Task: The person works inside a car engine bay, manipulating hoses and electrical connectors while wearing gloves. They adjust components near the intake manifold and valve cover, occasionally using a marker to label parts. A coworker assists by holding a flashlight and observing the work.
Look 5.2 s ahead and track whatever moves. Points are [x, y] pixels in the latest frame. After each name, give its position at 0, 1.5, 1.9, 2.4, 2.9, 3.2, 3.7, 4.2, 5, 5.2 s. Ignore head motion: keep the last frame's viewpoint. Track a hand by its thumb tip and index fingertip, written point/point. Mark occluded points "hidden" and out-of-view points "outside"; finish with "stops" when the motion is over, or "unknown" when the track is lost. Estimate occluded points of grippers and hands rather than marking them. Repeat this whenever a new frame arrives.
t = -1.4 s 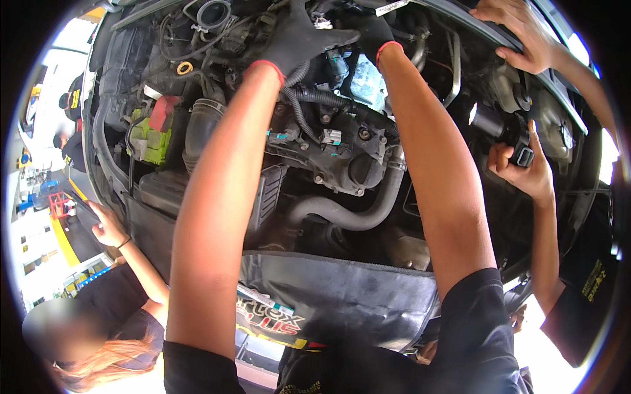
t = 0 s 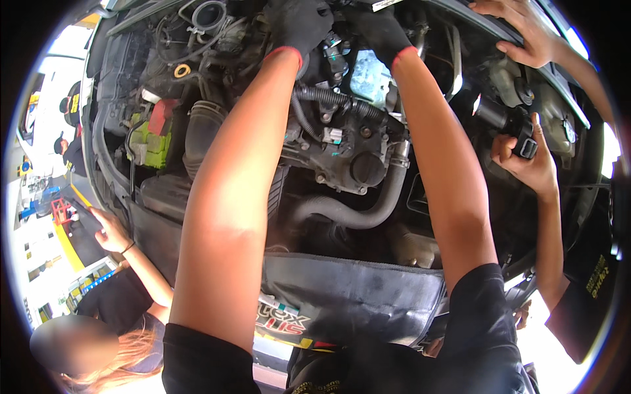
black corrugated wiring harness: [304, 94] [302, 90] [307, 91] [318, 87] [311, 88] [311, 89] [300, 88] [291, 96] [294, 82] [307, 71]
left hand: [332, 5]/outside [332, 6]/outside [342, 9]/outside [352, 14]/outside [345, 12]/outside [351, 11]/outside [299, 5]/outside [238, 25]/[243, 21] [261, 34]/[259, 29] [263, 27]/[264, 22]
right hand: [346, 4]/[341, 4] [363, 17]/[374, 16] [362, 20]/[370, 19] [368, 19]/[373, 15] [360, 17]/[363, 15] [361, 19]/[363, 13] [374, 14]/[376, 10] [350, 23]/[353, 11] [296, 19]/[312, 11] [310, 17]/[320, 13]

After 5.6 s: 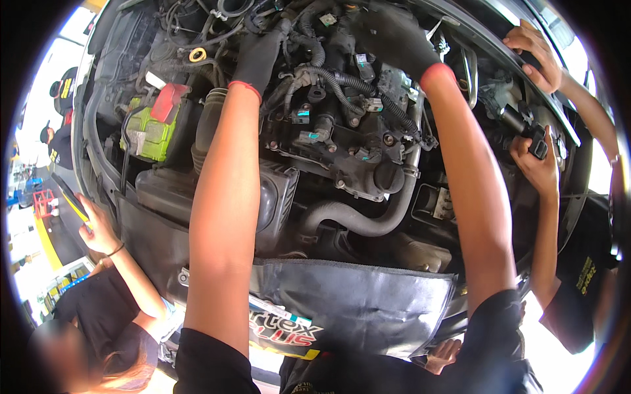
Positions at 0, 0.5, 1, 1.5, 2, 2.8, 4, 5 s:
black corrugated wiring harness: [321, 75] [329, 80] [325, 75] [336, 83] [344, 65] [341, 76] [343, 78] [342, 92]
left hand: [285, 22]/[283, 20] [304, 23]/[300, 18] [298, 24]/[283, 25] [311, 27]/[286, 36] [310, 9]/[284, 19] [308, 12]/[283, 19] [298, 4]/outside outside
right hand: [350, 30]/[351, 30] [324, 43]/[323, 39] [411, 40]/[416, 37] [432, 31]/[435, 26] [433, 29]/[436, 24] [402, 22]/[408, 18] [421, 20]/[421, 10] [426, 32]/[427, 22]

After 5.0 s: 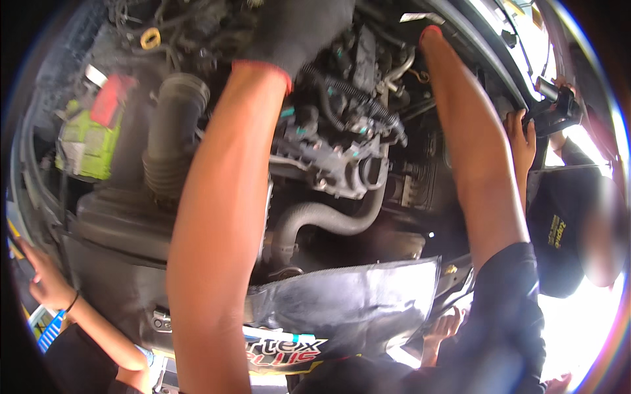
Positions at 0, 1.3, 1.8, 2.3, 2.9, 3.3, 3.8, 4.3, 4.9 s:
black corrugated wiring harness: [317, 75] [317, 75] [317, 75] [317, 75] [317, 75] [297, 83] [286, 85] [300, 78] [312, 91]
rubber hose with white label: hidden [363, 2] [372, 10] [373, 11] [370, 1] [361, 0] outside outside outside
left hand: outside outside outside outside outside outside [291, 6]/outside outside [321, 102]/[324, 75]
right hand: [387, 24]/[388, 14] [361, 17]/[368, 7] [361, 26]/[369, 15] [355, 21]/[363, 11] [359, 21]/[372, 10] [360, 20]/[376, 7] [358, 21]/outside outside outside

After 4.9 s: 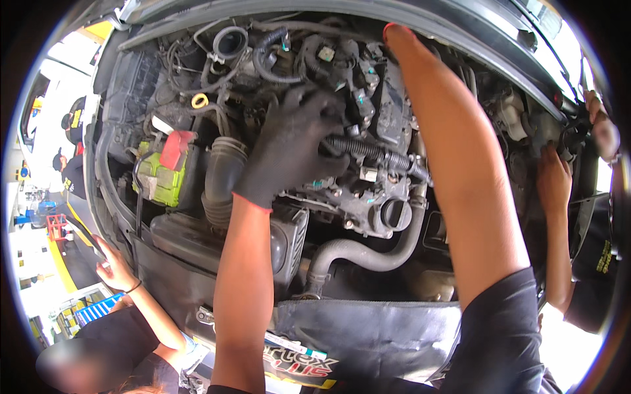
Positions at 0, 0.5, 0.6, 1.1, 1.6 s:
black corrugated wiring harness: [330, 143] [331, 153] [330, 156] [330, 171] [332, 184]
rubber hose with white label: [340, 32] [348, 37] [354, 39] [356, 45] [356, 50]
left hand: [337, 153]/[336, 128] [344, 167]/[340, 146] [344, 172]/[338, 154] [335, 159]/[329, 155] [336, 162]/[330, 159]
right hand: [354, 31]/[362, 22] [372, 41]/[370, 30] [382, 35]/[385, 30] [365, 62]/[374, 49] [368, 65]/[375, 46]

